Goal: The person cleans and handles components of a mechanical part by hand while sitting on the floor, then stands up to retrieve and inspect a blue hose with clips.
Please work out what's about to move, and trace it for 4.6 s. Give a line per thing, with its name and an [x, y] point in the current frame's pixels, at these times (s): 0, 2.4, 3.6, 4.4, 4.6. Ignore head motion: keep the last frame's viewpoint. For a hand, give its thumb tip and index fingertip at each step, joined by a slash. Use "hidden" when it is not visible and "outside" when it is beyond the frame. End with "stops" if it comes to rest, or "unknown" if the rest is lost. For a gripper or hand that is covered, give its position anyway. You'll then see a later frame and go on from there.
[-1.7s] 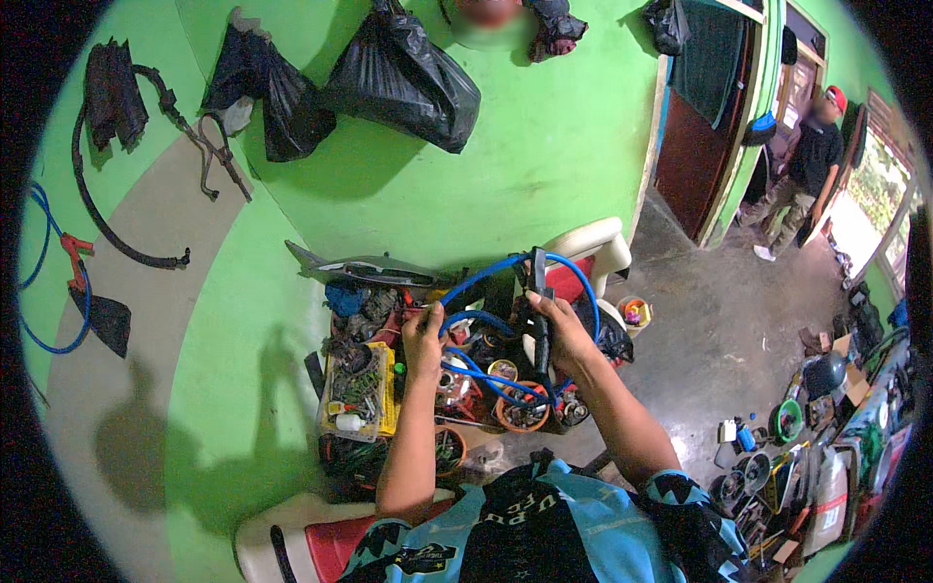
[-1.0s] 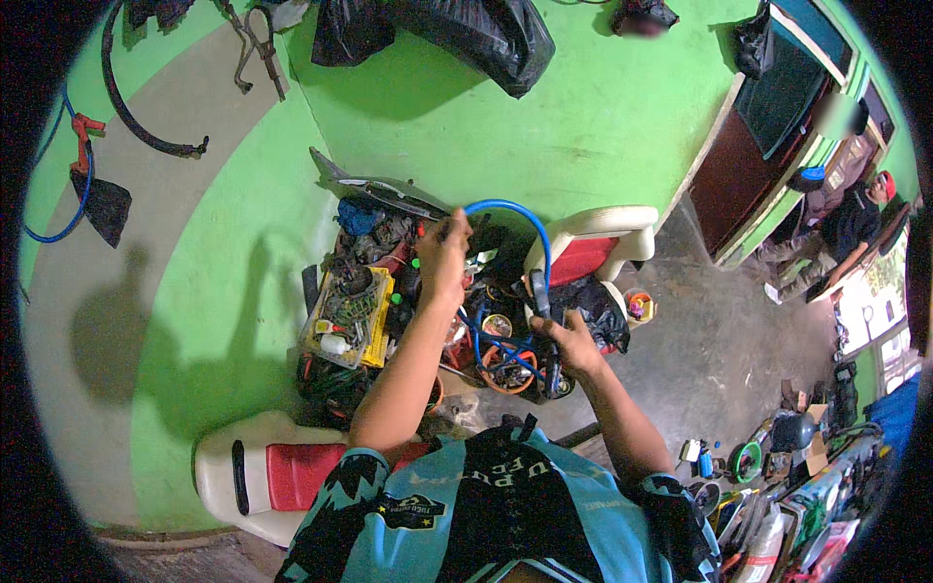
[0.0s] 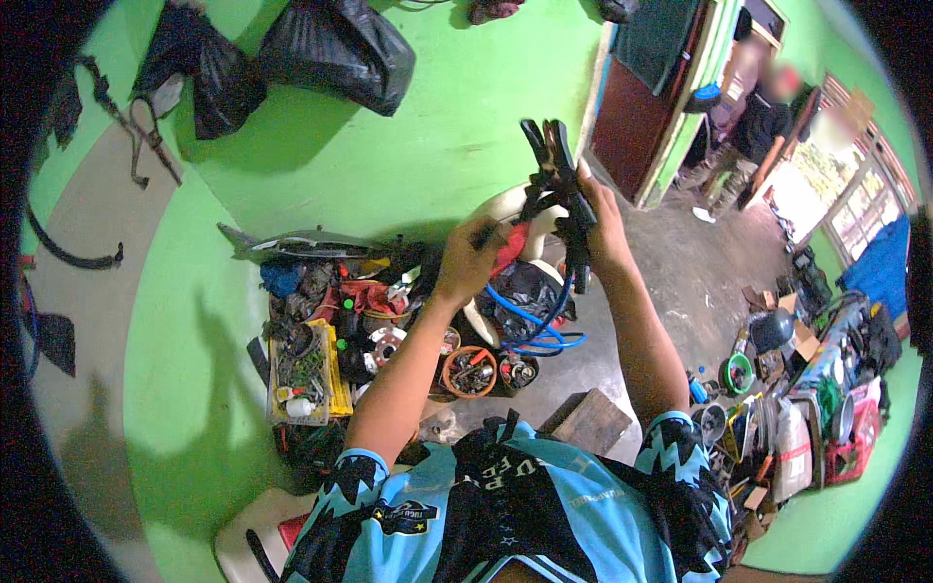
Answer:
blue cable with black clamps: [551, 313] [598, 296] [579, 288] [583, 297] [575, 284]
left hand: [509, 231]/[509, 243] [561, 275]/[546, 265] [564, 231]/[564, 223] [562, 224]/[554, 219] [552, 203]/[542, 205]

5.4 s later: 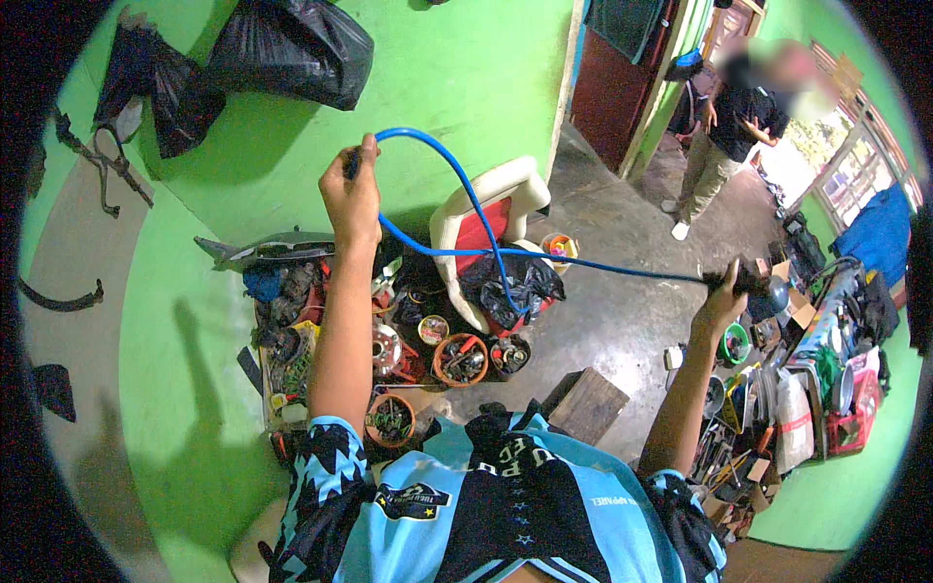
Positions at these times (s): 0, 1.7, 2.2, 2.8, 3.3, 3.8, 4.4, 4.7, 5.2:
blue cable with black clamps: [499, 254] [371, 253] [392, 235] [372, 216] [435, 244] [494, 266] [460, 203] [416, 259] [449, 249]
right hand: [741, 263]/[729, 266] [399, 306]/[390, 285] [472, 396]/[469, 383] [590, 235]/[585, 240] [494, 227]/[497, 223] [531, 231]/[532, 227] [556, 255]/[558, 229] [540, 267]/[548, 237] [543, 275]/[575, 198]

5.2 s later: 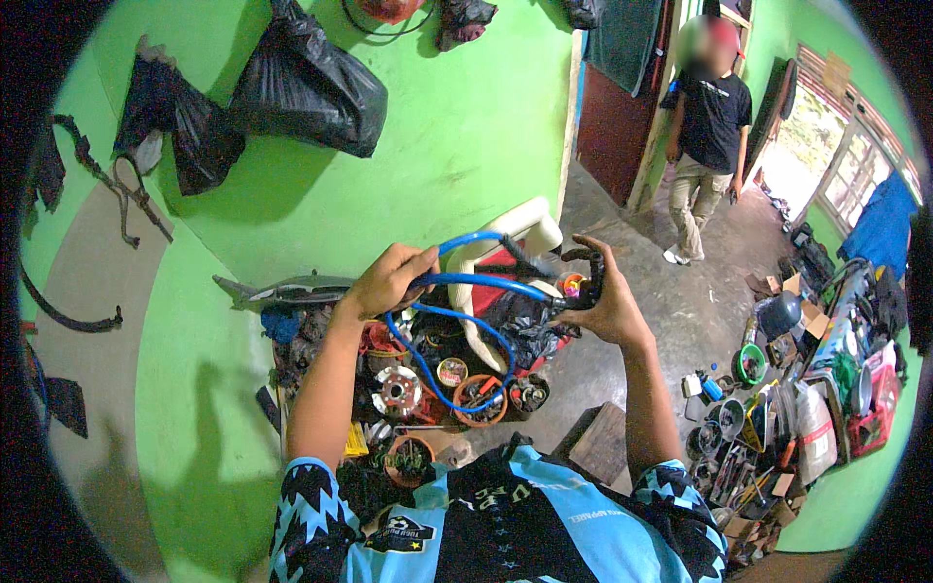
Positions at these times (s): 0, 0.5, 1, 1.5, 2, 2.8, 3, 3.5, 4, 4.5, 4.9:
blue cable with black clamps: [466, 291] [465, 305] [467, 293] [504, 278] [492, 203] [495, 198] [513, 191] [487, 260] [508, 272] [528, 277] [520, 294]
left hand: [431, 249]/[430, 282] [463, 276]/[461, 293] [459, 259]/[463, 269] [503, 286]/[487, 278] [478, 279]/[467, 287] [392, 268]/[396, 265] [371, 256]/[372, 250] [483, 232]/[467, 187] [510, 200]/[519, 228] [528, 224]/[532, 240] [526, 235]/[520, 249]
right hand: [555, 312]/[580, 238] [538, 323]/[552, 241] [539, 331]/[539, 244] [576, 302]/[583, 282] [699, 133]/[695, 136] [746, 144]/[737, 142] [661, 160]/[661, 159] [546, 173]/[551, 176] [562, 209]/[555, 178] [564, 209]/[554, 181] [555, 249]/[549, 213]

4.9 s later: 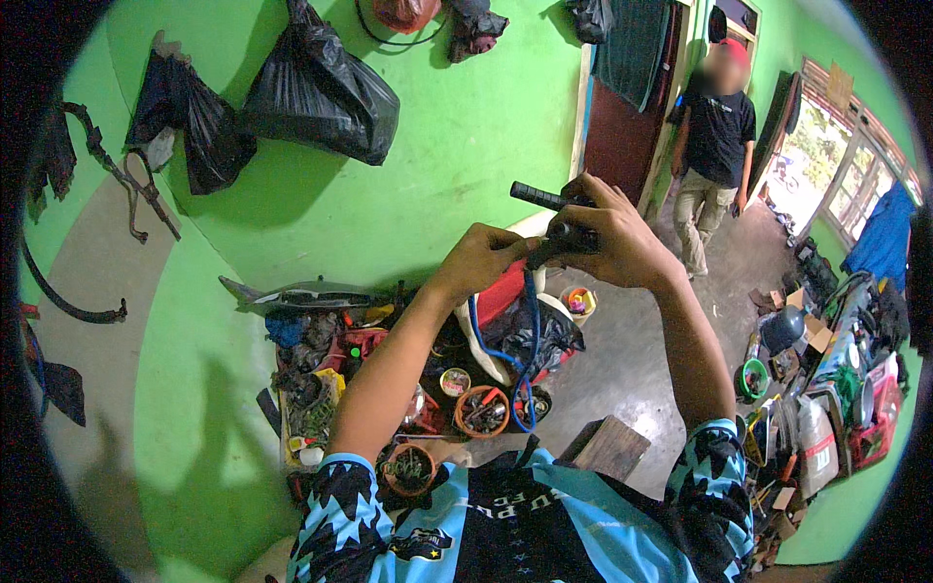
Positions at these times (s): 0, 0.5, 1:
right hand: [567, 259]/[561, 223] [562, 226]/[563, 204] [570, 197]/[572, 182]

